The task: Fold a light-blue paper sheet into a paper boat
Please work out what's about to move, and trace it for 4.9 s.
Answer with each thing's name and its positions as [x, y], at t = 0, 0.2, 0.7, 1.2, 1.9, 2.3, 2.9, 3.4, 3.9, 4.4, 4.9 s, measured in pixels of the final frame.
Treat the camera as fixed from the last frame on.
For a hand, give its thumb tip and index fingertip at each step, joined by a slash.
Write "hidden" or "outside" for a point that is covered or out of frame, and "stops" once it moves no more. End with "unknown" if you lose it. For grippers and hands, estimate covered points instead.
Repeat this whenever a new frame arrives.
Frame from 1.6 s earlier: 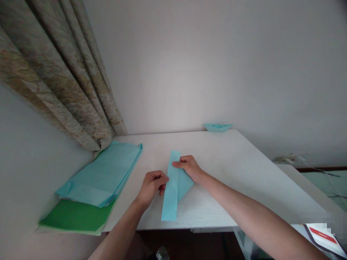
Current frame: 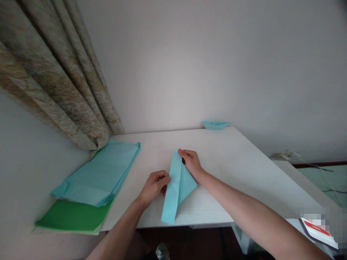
light-blue folded paper sheet: [178, 183] [178, 176] [169, 161] [163, 158] [162, 180] [168, 163] [167, 164] [166, 166] [172, 162] [168, 168] [170, 177]
left hand: [172, 179]/[168, 185] [177, 186]/[176, 187] [155, 166]/[151, 170] [144, 159]/[138, 167] [148, 156]/[148, 159] [158, 161]/[158, 157] [169, 168]/[168, 159] [162, 170]/[164, 162] [166, 170]/[170, 159] [158, 167]/[162, 159] [162, 168]/[166, 160]
right hand: [179, 150]/[184, 161] [184, 146]/[188, 157] [185, 144]/[185, 151] [181, 146]/[182, 153] [169, 168]/[171, 179] [170, 160]/[174, 167] [167, 164]/[165, 160] [170, 166]/[164, 159] [173, 163]/[173, 170] [176, 159]/[172, 163] [169, 163]/[165, 161]

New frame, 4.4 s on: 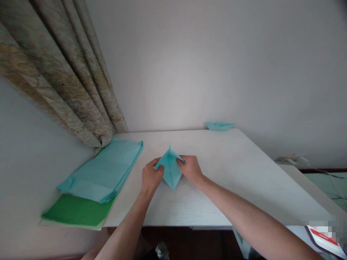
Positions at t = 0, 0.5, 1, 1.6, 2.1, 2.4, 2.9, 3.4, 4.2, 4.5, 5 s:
light-blue folded paper sheet: [171, 168] [173, 177] [173, 180] [173, 185] [173, 186] [173, 186] [172, 179] [173, 180] [174, 184] stops
left hand: [161, 166]/[164, 159] [164, 168]/[169, 160] [165, 168]/[169, 166] [169, 169]/[173, 163] [169, 172]/[173, 162] [169, 170]/[172, 159] [166, 163]/[171, 160] [166, 165]/[171, 159] [166, 165]/[170, 157] [165, 163]/[167, 158] [166, 164]/[168, 159]
right hand: [178, 159]/[174, 162] [172, 162]/[168, 160] [173, 165]/[167, 161] [176, 168]/[171, 166] [174, 175]/[172, 174] [172, 172]/[172, 172] [175, 161]/[173, 161] stops

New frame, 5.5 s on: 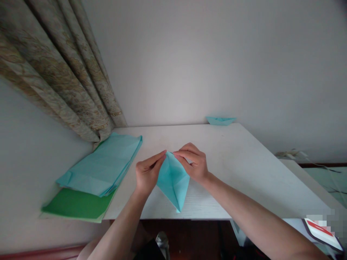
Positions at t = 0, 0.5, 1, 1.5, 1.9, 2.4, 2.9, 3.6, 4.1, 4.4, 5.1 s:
light-blue folded paper sheet: [173, 181] [166, 168] [171, 165] [172, 166] [171, 169] [175, 171] [176, 168] [173, 168] [177, 170] stops
left hand: [164, 157]/[165, 152] [157, 152]/[158, 150] [166, 161]/[165, 160] [173, 167]/[173, 160] [166, 163]/[167, 162] [170, 167]/[173, 166] [173, 169]/[177, 169] [170, 164]/[173, 161] [174, 166]/[175, 152] [174, 166]/[177, 154] [173, 164]/[178, 157]
right hand: [179, 157]/[173, 154] [170, 170]/[171, 171] [176, 157]/[175, 161] [176, 160]/[174, 163] [175, 161]/[176, 163] [178, 155]/[177, 161] [177, 159]/[177, 159] [180, 153]/[177, 157] [180, 153]/[175, 148] [179, 153]/[176, 150] [179, 155]/[174, 152]

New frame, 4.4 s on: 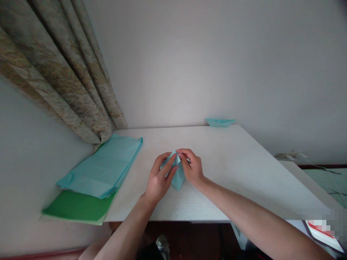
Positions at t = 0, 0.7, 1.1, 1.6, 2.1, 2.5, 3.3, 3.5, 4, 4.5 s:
left hand: [175, 167]/[177, 155] [174, 166]/[179, 158] [174, 166]/[179, 159] [173, 163]/[177, 158] [169, 161]/[171, 155] [169, 161]/[172, 156] [170, 160]/[169, 156] stops
right hand: [180, 155]/[176, 152] [179, 156]/[174, 153] [179, 156]/[174, 153] [179, 156]/[174, 154] [179, 156]/[174, 155] [179, 157]/[174, 156] [174, 161]/[175, 157] [175, 160]/[176, 159] stops

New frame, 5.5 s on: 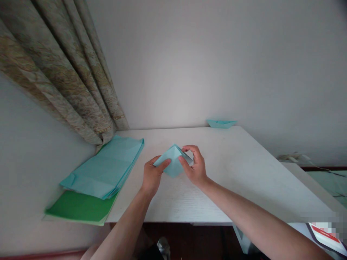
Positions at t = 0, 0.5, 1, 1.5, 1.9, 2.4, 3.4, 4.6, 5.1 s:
light-blue folded paper sheet: [173, 160] [172, 166] [174, 170] [174, 159] [166, 162] [170, 153] [172, 147] [172, 159] [169, 169]
left hand: [170, 160]/[169, 158] [168, 158]/[165, 168] [165, 157]/[163, 167] [167, 161]/[166, 160] [153, 152]/[153, 152] [166, 159]/[166, 158] [173, 160]/[175, 160] [161, 159]/[159, 169] [166, 161]/[166, 161]
right hand: [181, 157]/[184, 148] [175, 156]/[178, 160] [175, 158]/[177, 160] [179, 152]/[181, 156] [174, 160]/[177, 163] [178, 153]/[179, 157] [173, 159]/[172, 162] [181, 150]/[181, 152] [172, 167]/[173, 167]

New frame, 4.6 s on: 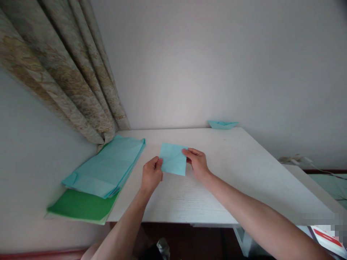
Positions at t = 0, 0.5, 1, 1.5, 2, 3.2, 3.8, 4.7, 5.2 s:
light-blue folded paper sheet: [173, 159] [171, 169] [174, 176] [177, 180] [175, 170] [164, 156] [164, 159] [168, 161] [171, 162]
left hand: [162, 159]/[160, 169] [168, 161]/[167, 161] [171, 168]/[172, 169] [172, 169]/[172, 174] [173, 170]/[171, 172] [169, 164]/[167, 154] [159, 156]/[162, 152] [170, 165]/[158, 145] [166, 160]/[163, 166]
right hand: [182, 151]/[183, 153] [173, 168]/[174, 167] [175, 160]/[176, 164] [175, 160]/[177, 164] [176, 159]/[179, 159] [170, 174]/[166, 156] [168, 182]/[164, 160] [175, 163]/[170, 158] [176, 162]/[174, 153]

